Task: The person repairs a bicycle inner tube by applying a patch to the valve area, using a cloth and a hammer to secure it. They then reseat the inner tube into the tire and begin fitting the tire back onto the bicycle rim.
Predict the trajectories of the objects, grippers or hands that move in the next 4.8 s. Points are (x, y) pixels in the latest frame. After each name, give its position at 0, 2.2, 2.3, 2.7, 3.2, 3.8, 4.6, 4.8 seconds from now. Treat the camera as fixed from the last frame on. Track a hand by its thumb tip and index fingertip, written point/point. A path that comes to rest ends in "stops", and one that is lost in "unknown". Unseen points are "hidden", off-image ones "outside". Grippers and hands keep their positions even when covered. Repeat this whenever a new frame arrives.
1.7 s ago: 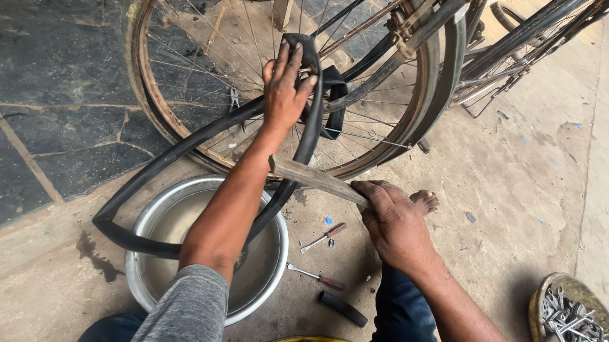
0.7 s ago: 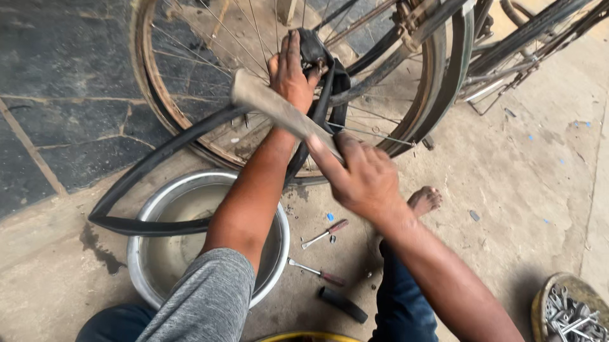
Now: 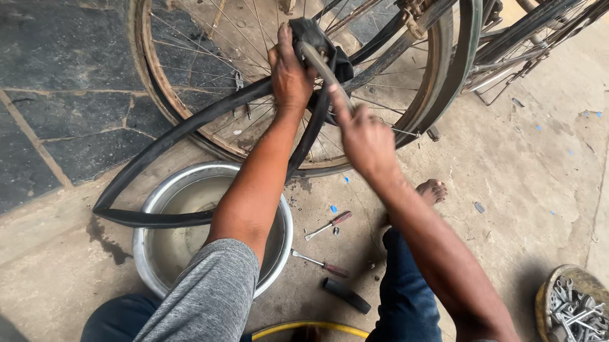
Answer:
black bicycle inner tube: (312, 128) hidden (172, 233) (203, 315) outside (187, 339) outside outside
long flat metal file: (325, 71) outside stops
short black rubber patch piece: (346, 295) (346, 295) (346, 295) (346, 295) (346, 295) (339, 295) (293, 324) (284, 320)
right hand: (335, 132)/(320, 100) (307, 329)/(315, 298) (221, 329)/(242, 269) (184, 335)/(179, 304) outside (348, 300)/(355, 288) outside/(314, 321) (291, 338)/(292, 318)

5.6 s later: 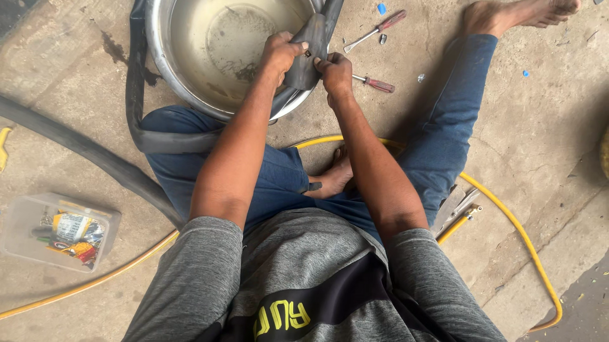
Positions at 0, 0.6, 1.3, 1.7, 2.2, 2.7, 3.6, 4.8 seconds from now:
black bicycle inner tube: (195, 143) (213, 142) (217, 147) (220, 147) (222, 150) (226, 151) stops
short black rubber patch piece: (307, 53) (326, 66) (327, 81) (330, 86) (335, 87) (341, 87) (346, 82) (347, 88)
left hand: (314, 35)/(304, 29) (328, 58)/(318, 57) (322, 86)/(322, 68) (326, 82)/(325, 75) (327, 80)/(328, 71) (337, 95)/(333, 69) (348, 101)/(349, 88) (339, 75)/(350, 75)
right hand: (308, 45)/(312, 49) (338, 61)/(341, 64) (320, 98)/(336, 89) (330, 102)/(339, 105) (347, 94)/(352, 96) (356, 80)/(362, 81) (362, 60)/(369, 58) (373, 68)/(357, 66)

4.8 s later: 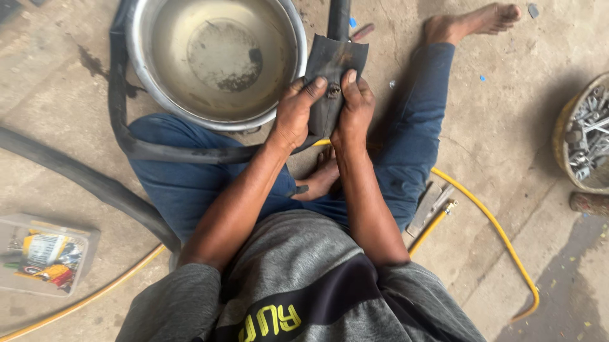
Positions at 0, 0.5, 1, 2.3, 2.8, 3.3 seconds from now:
black bicycle inner tube: (219, 155) (221, 157) (219, 157) (210, 153) (165, 95) outside
short black rubber patch piece: (332, 85) (328, 84) (322, 80) (307, 85) (220, 64) outside
left hand: (322, 79)/(331, 79) (320, 76)/(327, 79) (309, 68)/(318, 69) (280, 157)/(271, 129) (125, 121)/(112, 101) (101, 3)/outside
right hand: (353, 71)/(337, 71) (340, 87)/(337, 72) (347, 79)/(331, 78) (329, 81)/(307, 84) (305, 108)/(298, 113) (313, 108)/(311, 113)

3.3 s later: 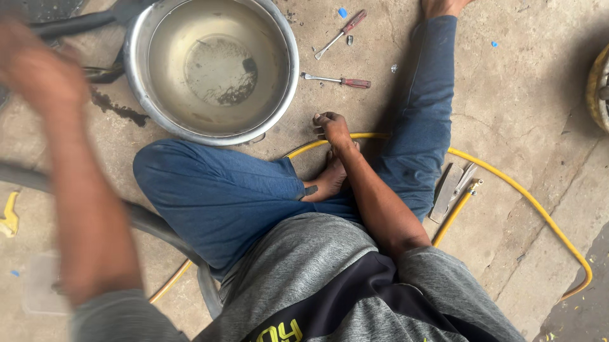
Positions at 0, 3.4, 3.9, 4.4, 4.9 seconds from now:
black bicycle inner tube: (81, 24) (102, 17) stops
short black rubber patch piece: (131, 8) hidden outside stops
red-handled screwdriver: (338, 81) (338, 81) (338, 81) (338, 81) (340, 42)
left hand: (87, 43)/(43, 9) (186, 144)/(173, 129) (188, 136)/(172, 120) (204, 117)/(188, 99) (144, 210)/(127, 200)
right hand: (311, 106)/(310, 112) (403, 247)/(410, 244) (456, 180)/(472, 152) (339, 74)/(353, 54) (348, 37)/(343, 22)

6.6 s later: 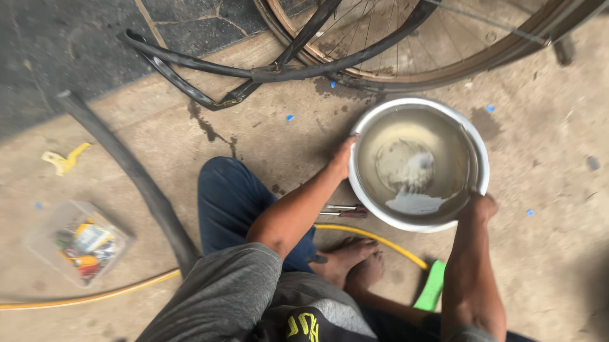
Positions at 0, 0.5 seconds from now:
round metal water basin: (418, 164) (448, 186)
left hand: (365, 123)/(380, 131) (413, 145)/(399, 140)
right hand: (471, 176)/(473, 178) (495, 213)/(489, 220)

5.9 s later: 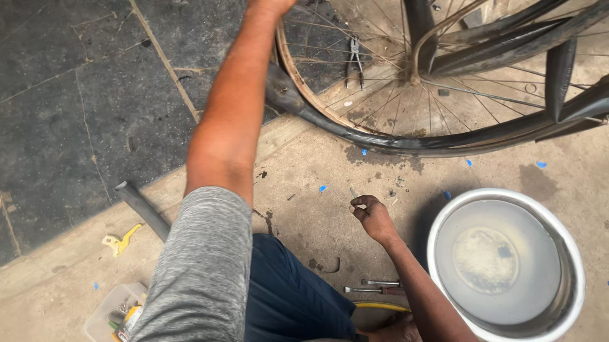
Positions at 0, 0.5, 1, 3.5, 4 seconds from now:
black bicycle inner tube: hidden (325, 144) (329, 162) (334, 117) (354, 111)
short black rubber patch piece: hidden (272, 138) (273, 176) hidden (290, 139)
right hand: (349, 207)/(352, 202) (321, 185)/(321, 180) (342, 183)/(343, 178) unknown

